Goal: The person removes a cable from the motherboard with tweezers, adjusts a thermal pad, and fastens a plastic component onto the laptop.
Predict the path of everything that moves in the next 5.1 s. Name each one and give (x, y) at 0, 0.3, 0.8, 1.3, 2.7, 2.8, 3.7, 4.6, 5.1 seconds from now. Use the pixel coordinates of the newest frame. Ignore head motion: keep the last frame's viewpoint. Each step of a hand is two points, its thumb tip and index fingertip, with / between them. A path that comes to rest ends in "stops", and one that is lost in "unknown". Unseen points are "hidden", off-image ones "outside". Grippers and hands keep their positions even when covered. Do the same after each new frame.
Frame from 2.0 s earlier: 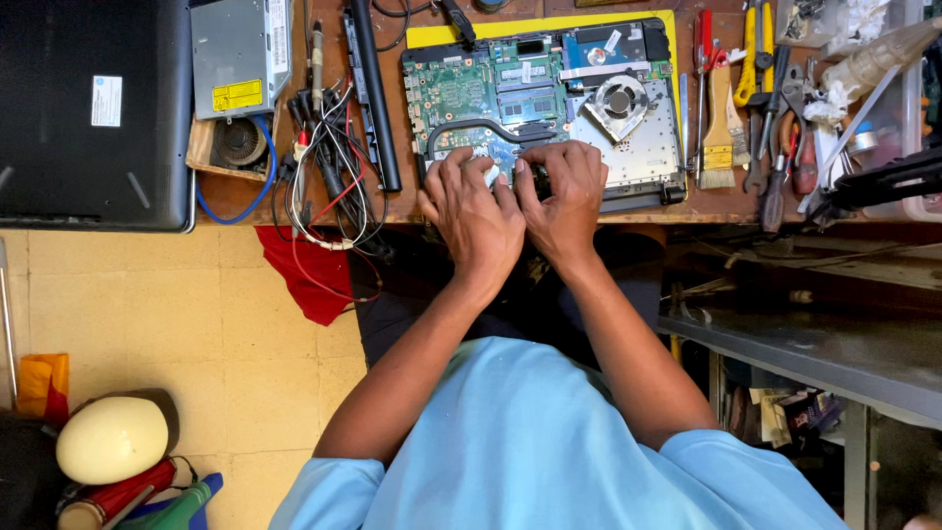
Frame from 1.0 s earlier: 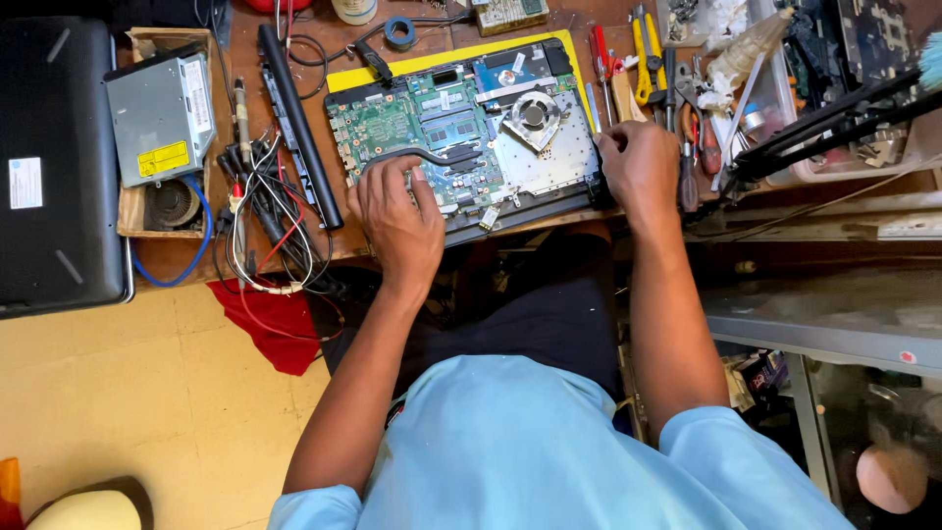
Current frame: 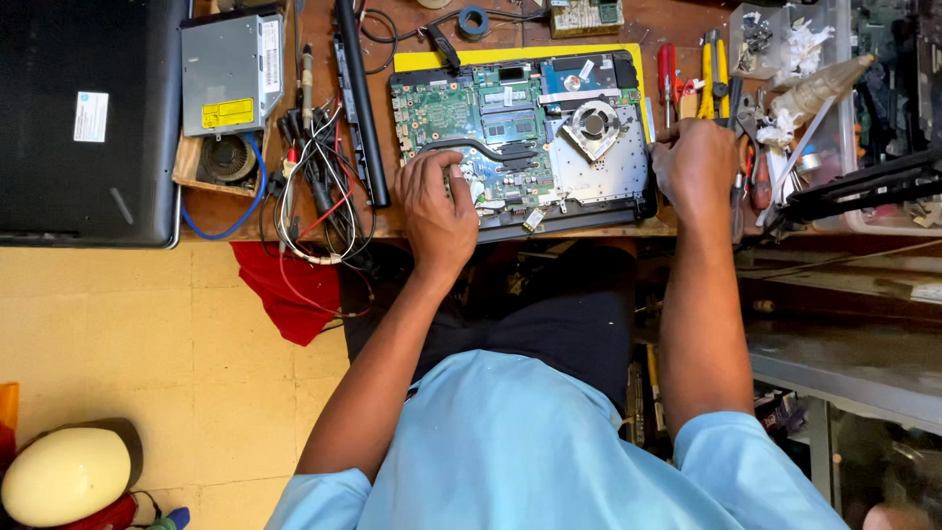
metal tweezers: (649, 124) (666, 101) (555, 203) (499, 222) (495, 223) (495, 224) (507, 218) (495, 217) (494, 215)
left hand: (448, 170)/(458, 162) (446, 173)/(458, 163) (448, 192)/(465, 175) (452, 193)/(467, 175) (457, 193)/(475, 175) (458, 192)/(475, 175) (457, 192)/(473, 174) (466, 175)/(466, 174) (472, 179)/(470, 179)
right hand: (661, 149)/(665, 140) (676, 127)/(670, 121) (537, 195)/(536, 187) (494, 222)/(484, 209) (497, 228)/(480, 213) (498, 227)/(482, 213) (503, 216)/(494, 204) (502, 227)/(485, 213) (501, 226)/(486, 214)

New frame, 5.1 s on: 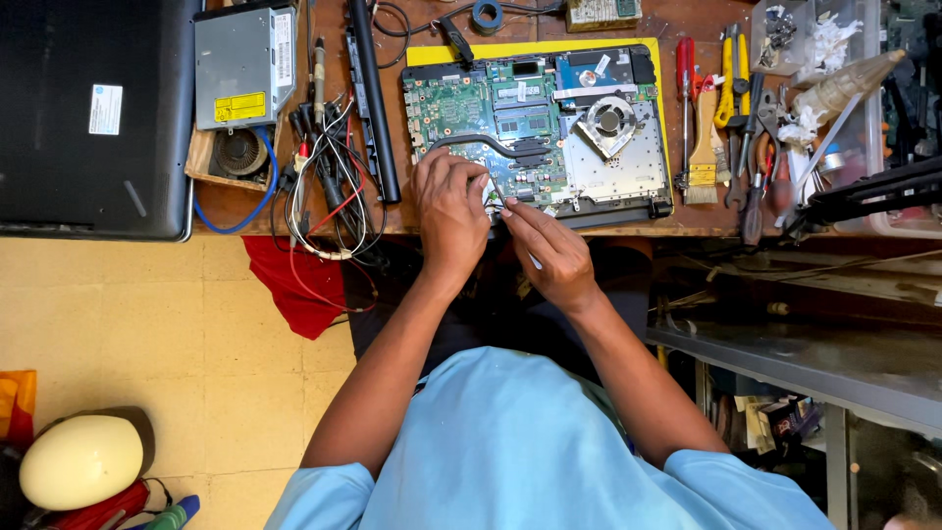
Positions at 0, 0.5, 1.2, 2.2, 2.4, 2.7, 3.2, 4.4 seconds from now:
metal tweezers: (509, 213) (530, 217) stops
right hand: (513, 224)/(499, 211) (526, 218)/(516, 205) stops

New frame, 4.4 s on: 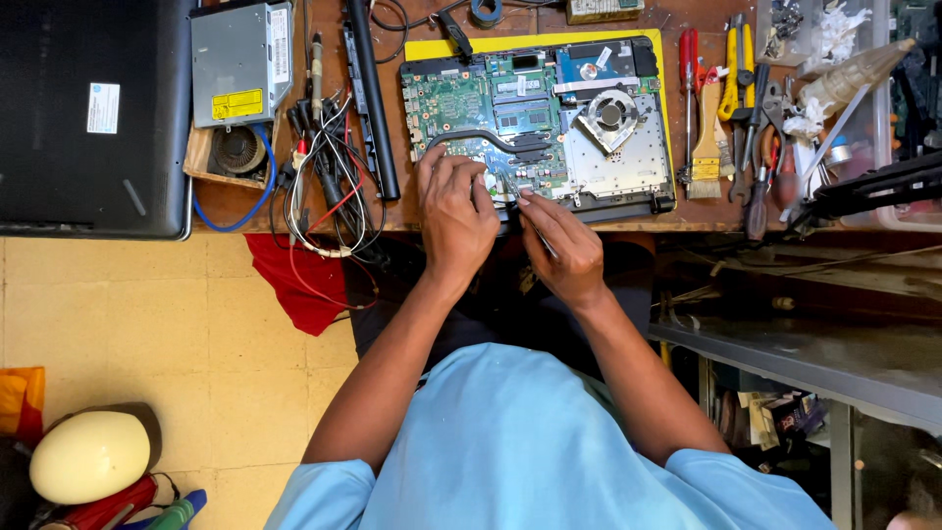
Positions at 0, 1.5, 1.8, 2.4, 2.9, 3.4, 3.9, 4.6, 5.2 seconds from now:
metal tweezers: (527, 212) (505, 190) (501, 201) (681, 117) (728, 134) stops
small white-labelled card component: hidden hidden hidden (547, 208) (547, 208) (551, 203) (559, 186) stops
left hand: (476, 181)/(483, 171) (481, 190)/(489, 177) (472, 197)/(488, 176) (492, 179)/(489, 154) (518, 186)/(503, 160) (521, 185)/(515, 168) (553, 179)/(545, 189) (552, 174)/(549, 183) (553, 182)/(548, 183)
right hand: (522, 213)/(514, 202) (500, 196)/(514, 216) (490, 202)/(509, 217) (664, 133)/(652, 132) (637, 159)/(632, 139) (555, 207)/(556, 202) (559, 195)/(563, 182) (561, 201)/(576, 177) (559, 194)/(573, 184)

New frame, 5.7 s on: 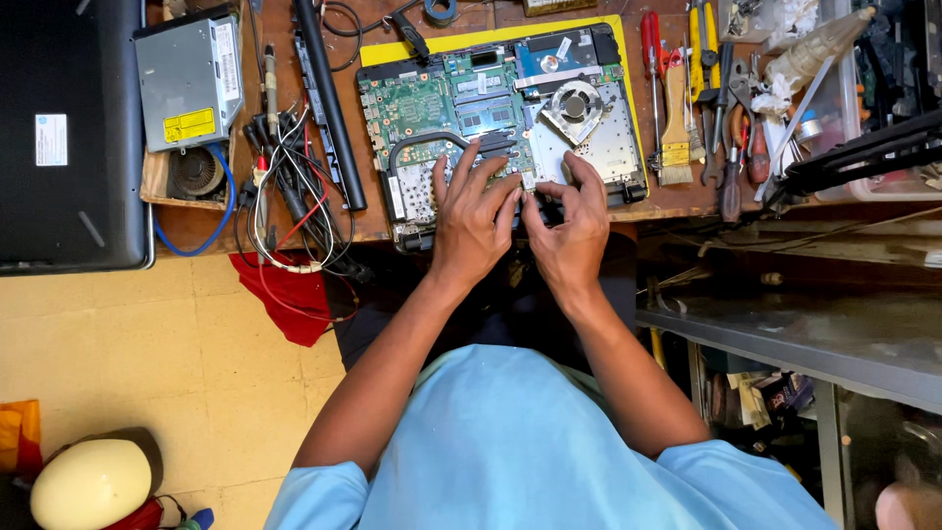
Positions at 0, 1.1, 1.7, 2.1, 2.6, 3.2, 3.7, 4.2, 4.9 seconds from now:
right hand: (529, 195)/(541, 187) (526, 197)/(538, 190) (527, 193)/(538, 188) (527, 192)/(538, 184) (536, 191)/(533, 186) (541, 184)/(537, 182) (541, 181)/(538, 184) (546, 181)/(539, 185) (648, 149)/(662, 145)

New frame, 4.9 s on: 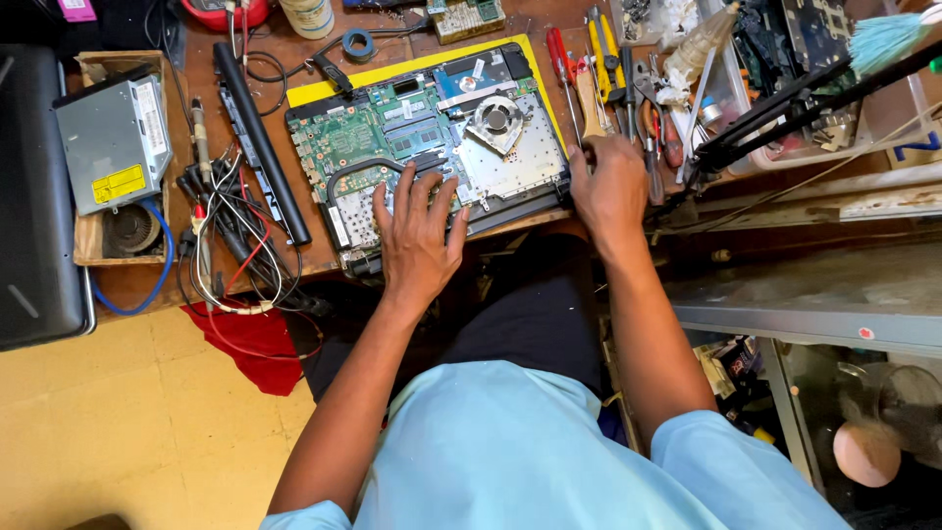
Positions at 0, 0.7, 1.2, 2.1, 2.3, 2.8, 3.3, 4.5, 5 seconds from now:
red-handled screwdriver: (568, 91) (571, 92) (591, 124) (575, 157) (578, 161) (579, 169) (575, 175) (580, 158) (516, 140)
left hand: (465, 209)/(456, 183) (460, 211)/(451, 184) (482, 197)/(475, 165) (460, 201)/(448, 186) (460, 204)/(447, 190) (459, 202)/(444, 181) (465, 199)/(470, 198) (416, 201)/(417, 169) (421, 238)/(425, 184)
right hand: (572, 151)/(585, 146) (580, 138)/(589, 128) (557, 137)/(549, 138) (522, 178)/(523, 174) (523, 181)/(524, 176) (520, 185)/(519, 181) (511, 189)/(510, 188) (521, 162)/(521, 164) (477, 170)/(475, 174)

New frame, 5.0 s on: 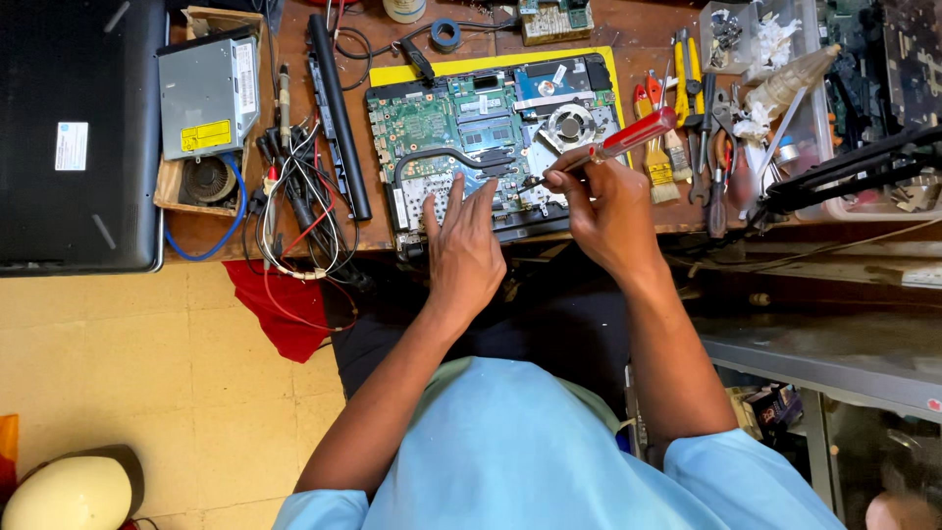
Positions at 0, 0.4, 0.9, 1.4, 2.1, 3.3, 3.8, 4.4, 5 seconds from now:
red-handled screwdriver: (601, 150) (574, 146) (554, 135) (562, 129) (556, 133) (555, 131) (552, 135) (576, 138) (657, 188)
left hand: (481, 232)/(494, 180) (484, 225)/(493, 179) (531, 172)/(528, 178) (547, 185)/(550, 146) (539, 167)/(543, 165) (536, 156)/(562, 166) (520, 174)/(550, 175) (549, 171)/(559, 145) (511, 211)/(529, 196)
right hand: (552, 174)/(550, 178) (539, 173)/(546, 176) (526, 149)/(555, 172) (532, 121)/(589, 121) (524, 126)/(584, 122) (530, 140)/(545, 70) (548, 136)/(547, 120) (563, 135)/(570, 121) (597, 197)/(600, 190)

